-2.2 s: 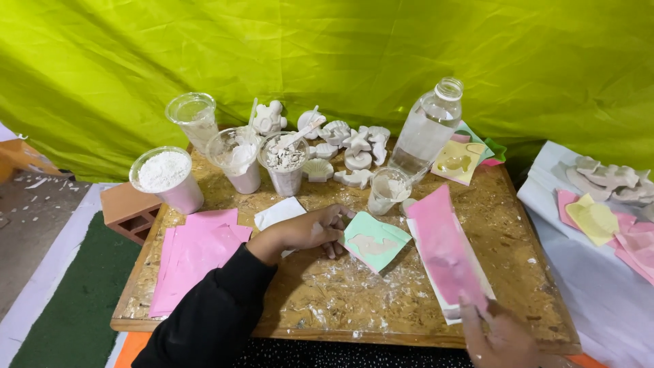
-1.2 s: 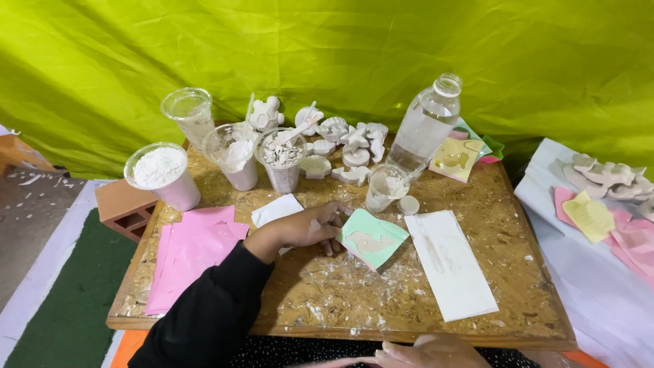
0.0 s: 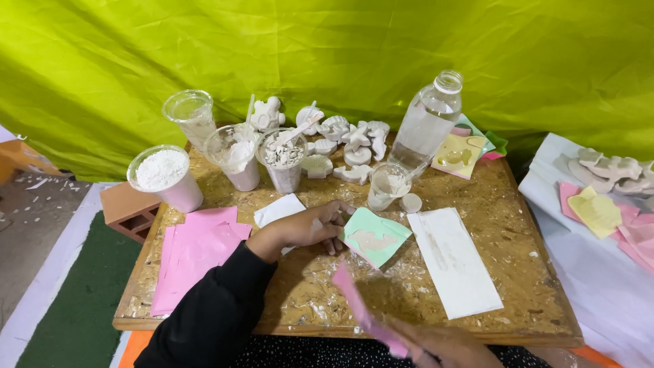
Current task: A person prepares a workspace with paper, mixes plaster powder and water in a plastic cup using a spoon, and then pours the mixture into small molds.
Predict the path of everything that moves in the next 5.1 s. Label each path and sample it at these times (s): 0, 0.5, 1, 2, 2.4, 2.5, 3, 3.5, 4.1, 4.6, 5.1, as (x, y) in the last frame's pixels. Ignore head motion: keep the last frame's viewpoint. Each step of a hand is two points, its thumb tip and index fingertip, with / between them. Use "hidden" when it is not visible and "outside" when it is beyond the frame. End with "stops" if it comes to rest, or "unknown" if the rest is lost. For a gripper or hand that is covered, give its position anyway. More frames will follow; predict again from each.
pink paper sheet: (363, 312) (354, 327) (344, 344) (442, 245) (407, 275) (441, 243) (448, 246) (390, 279) (389, 304) (424, 264) (451, 238)
right hand: (429, 312)/(424, 303) (412, 318)/(416, 306) (400, 343)/(388, 314) (469, 295)/(461, 270) (433, 303)/(422, 274) (462, 299)/(461, 262) (467, 298)/(462, 279) (429, 329)/(420, 287) (438, 328)/(427, 288) (455, 307)/(450, 320) (471, 290)/(469, 285)

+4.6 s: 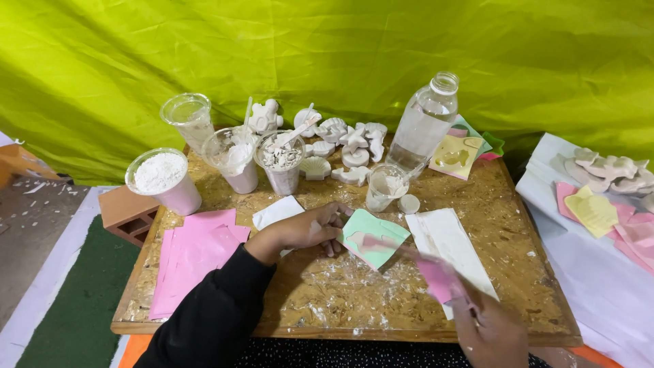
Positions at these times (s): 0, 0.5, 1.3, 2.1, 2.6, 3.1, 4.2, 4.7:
pink paper sheet: (421, 264) (447, 238) (402, 276) (365, 362) (359, 344) (388, 300) (368, 335) (404, 306)
right hand: (452, 306)/(447, 320) (468, 289)/(465, 285) (440, 308)/(433, 276) (389, 325)/(392, 331) (415, 330)/(403, 298) (443, 305)/(441, 268) (428, 347)/(411, 300) (453, 316)/(440, 281)

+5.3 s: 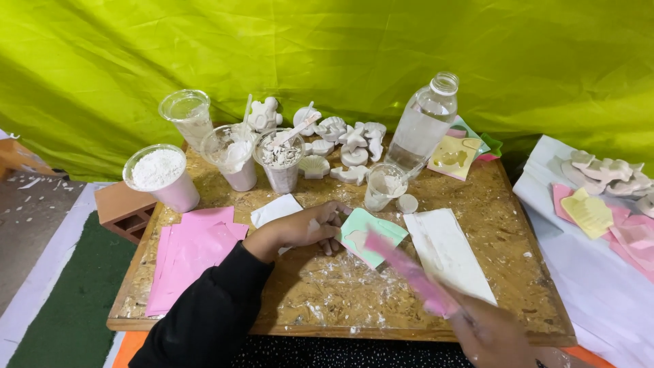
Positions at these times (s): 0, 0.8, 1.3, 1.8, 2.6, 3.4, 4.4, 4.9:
pink paper sheet: (409, 272) (426, 257) (378, 303) (397, 362) (354, 310) (366, 284) (380, 275) (380, 275)
right hand: (443, 313)/(429, 289) (453, 307)/(443, 293) (433, 348)/(418, 312) outside/(392, 335) (398, 323)/(387, 311) (399, 311)/(407, 279) unknown

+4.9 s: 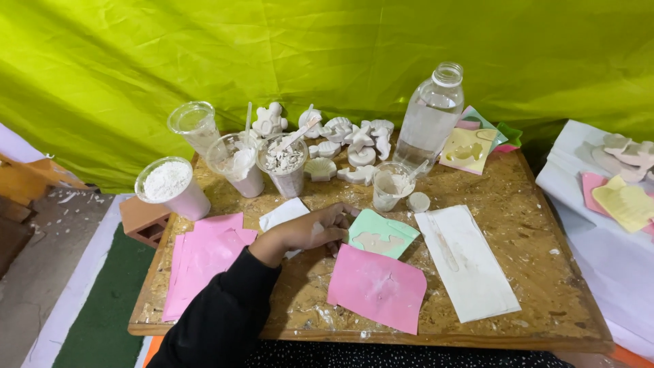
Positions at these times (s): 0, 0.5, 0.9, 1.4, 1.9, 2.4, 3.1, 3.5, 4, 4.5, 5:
mint green mold with plaster: (381, 237) (381, 237) (379, 234) (383, 232) (400, 233) (467, 229) (531, 218) (527, 217) (514, 226) stops
small plastic mixing cup with stirrer: (392, 188) (392, 188) (392, 188) (392, 188) (392, 188) (392, 188) (392, 188) (392, 188) (392, 188) (392, 188) (423, 198)
left hand: (343, 232)/(358, 216) (344, 231)/(356, 214) (350, 235)/(358, 215) (350, 232)/(360, 210) (362, 232)/(373, 211) (431, 224)/(440, 204) (493, 220)/(497, 192) (486, 220)/(487, 190) (442, 238)/(453, 217) (232, 194)/(185, 173) (266, 192)/(209, 161)

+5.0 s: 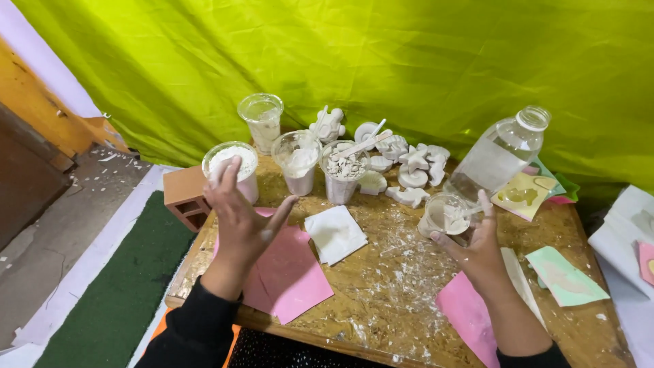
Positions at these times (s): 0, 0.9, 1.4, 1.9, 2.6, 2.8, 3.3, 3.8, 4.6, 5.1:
small plastic mixing cup with stirrer: (445, 218) (395, 254) (397, 259) stops
clear cup partly filled with powder: (297, 162) (256, 160) (254, 162) (259, 203) (369, 328) (368, 325) (372, 329) (376, 326) (368, 313) (357, 306)
clear plastic spoon: hidden hidden (276, 122) (299, 158) (389, 313) (387, 322) (376, 325) (384, 331) (396, 311) (401, 292)
left hand: (290, 196)/(237, 158) (281, 176)/(215, 147) (278, 174)/(208, 148) (302, 216)/(208, 198) (379, 347)/(342, 320) (377, 350)/(346, 313) (383, 364)/(354, 318) (391, 359)/(358, 322) (384, 333)/(347, 300) (369, 330)/(321, 282)
right hand: (439, 237)/(489, 195) (397, 293)/(398, 211) (451, 193)/(428, 200) (526, 240)/(527, 204) (417, 346)/(406, 327) outside/(399, 364) outside/(394, 355) (391, 360)/(387, 343) (425, 325)/(418, 313) (458, 308)/(448, 302)

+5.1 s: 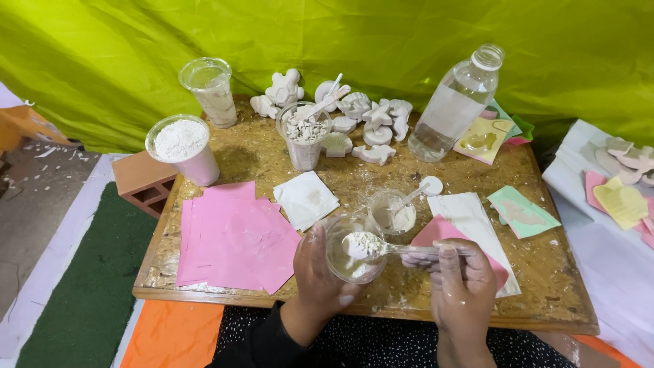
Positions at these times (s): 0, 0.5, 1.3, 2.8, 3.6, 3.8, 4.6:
clear plastic spoon: (393, 248) (426, 222) (420, 232) (383, 263) (401, 240) (423, 225) (408, 244)
left hand: (366, 274)/(319, 231) (375, 267)/(314, 229) (365, 274)/(318, 238) (372, 278)/(332, 245) (356, 274)/(341, 244) (353, 273)/(311, 230) (360, 266)/(313, 223)
right hand: (447, 248)/(438, 245) (482, 236)/(476, 231) (460, 268)/(460, 258) (413, 261)/(405, 256) (461, 249)/(456, 245) (479, 246)/(477, 240) (455, 282)/(457, 276)

